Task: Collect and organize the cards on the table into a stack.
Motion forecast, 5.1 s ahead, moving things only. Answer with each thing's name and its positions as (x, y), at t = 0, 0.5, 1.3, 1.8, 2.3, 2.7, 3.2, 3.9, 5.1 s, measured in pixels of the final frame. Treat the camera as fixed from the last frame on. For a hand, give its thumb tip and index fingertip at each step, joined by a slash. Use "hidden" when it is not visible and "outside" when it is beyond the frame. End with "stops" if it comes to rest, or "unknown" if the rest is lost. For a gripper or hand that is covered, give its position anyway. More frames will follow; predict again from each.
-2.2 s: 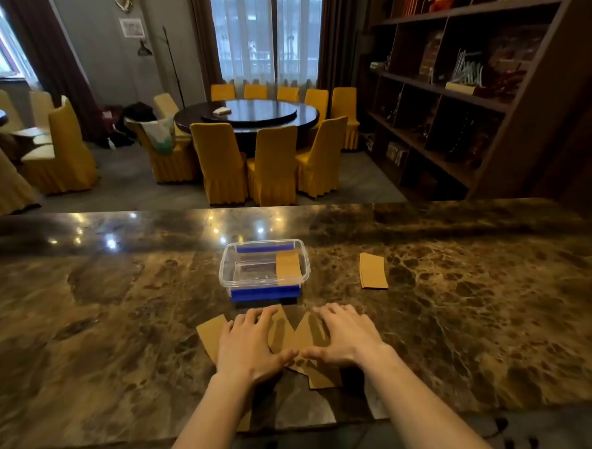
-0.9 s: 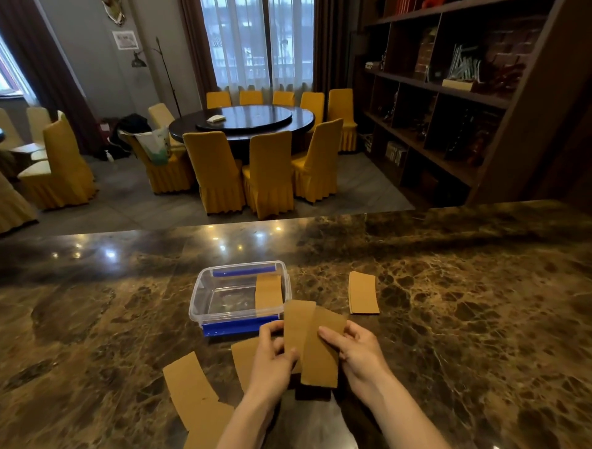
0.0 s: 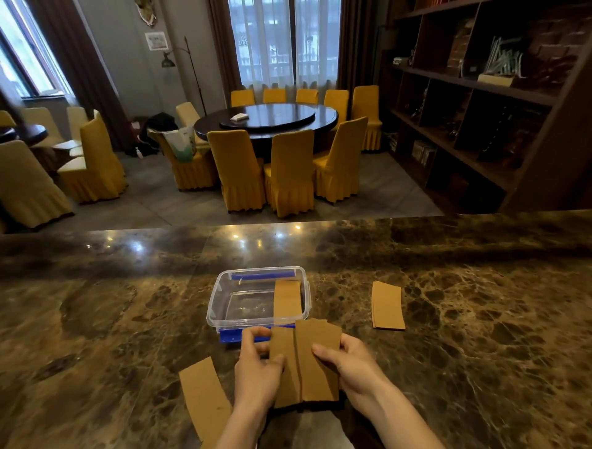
stack of brown cardboard cards: (314, 361) (302, 357) (276, 387) (287, 369) (309, 362) (295, 368) (287, 370) (310, 365) (389, 295)
brown cardboard card: (204, 399) (204, 399) (216, 376) hidden hidden hidden hidden hidden hidden
brown cardboard card: outside outside outside outside outside (240, 429) (275, 347) hidden hidden
left hand: (281, 354)/(270, 335) (299, 369)/(283, 330) (235, 384)/(201, 352) (260, 373)/(277, 345) (312, 379)/(317, 337) (249, 406)/(231, 363) (266, 344)/(272, 325) (308, 372)/(313, 345) (383, 297)/(370, 295)
right hand: (311, 345)/(315, 334) (300, 350)/(314, 319) (282, 367)/(275, 340) (300, 368)/(294, 353) (325, 371)/(313, 348) (316, 361)/(303, 342) (308, 365)/(292, 352) (325, 363)/(316, 352) (392, 299)/(402, 281)

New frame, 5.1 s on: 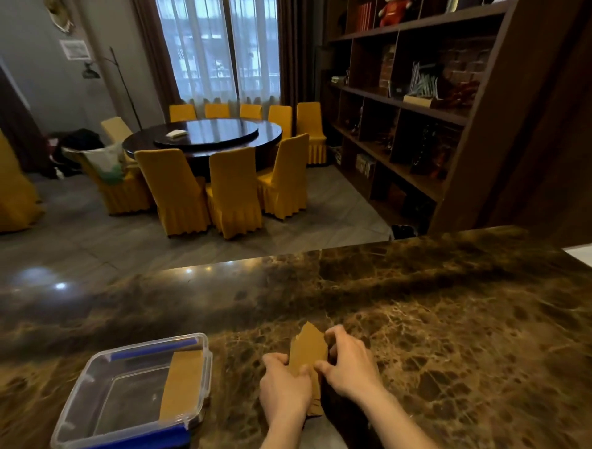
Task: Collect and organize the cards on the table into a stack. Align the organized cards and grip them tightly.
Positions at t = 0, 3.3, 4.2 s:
stack of brown cardboard cards: (308, 356) (301, 364) (290, 387)
left hand: (300, 360)/(285, 360) (293, 378)/(293, 342) (257, 374)/(267, 362)
right hand: (312, 360)/(323, 334) (314, 330)/(309, 344) (311, 359)/(306, 361)

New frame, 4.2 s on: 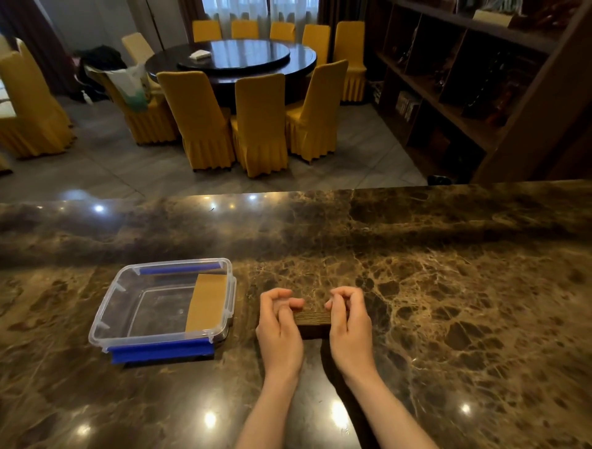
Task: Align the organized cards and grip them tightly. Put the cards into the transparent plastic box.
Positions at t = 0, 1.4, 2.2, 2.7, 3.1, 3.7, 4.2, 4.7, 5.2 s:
stack of brown cardboard cards: (313, 319) (304, 323) (309, 323) (312, 323) (300, 297) (200, 255) (161, 290) (169, 299) (174, 299)
left hand: (280, 303)/(291, 293) (310, 331)/(304, 310) (274, 300)/(286, 293) (315, 335)/(324, 309) (301, 309)/(294, 288) (203, 262)/(195, 243) (152, 280)/(141, 264) (163, 295)/(151, 274) (163, 292)/(157, 279)
right hand: (337, 296)/(331, 297) (334, 284)/(329, 311) (330, 293)/(331, 315) (330, 294)/(330, 314) (333, 284)/(326, 278) (213, 255)/(217, 234) (172, 280)/(183, 254) (176, 294)/(187, 269) (177, 299)/(190, 273)

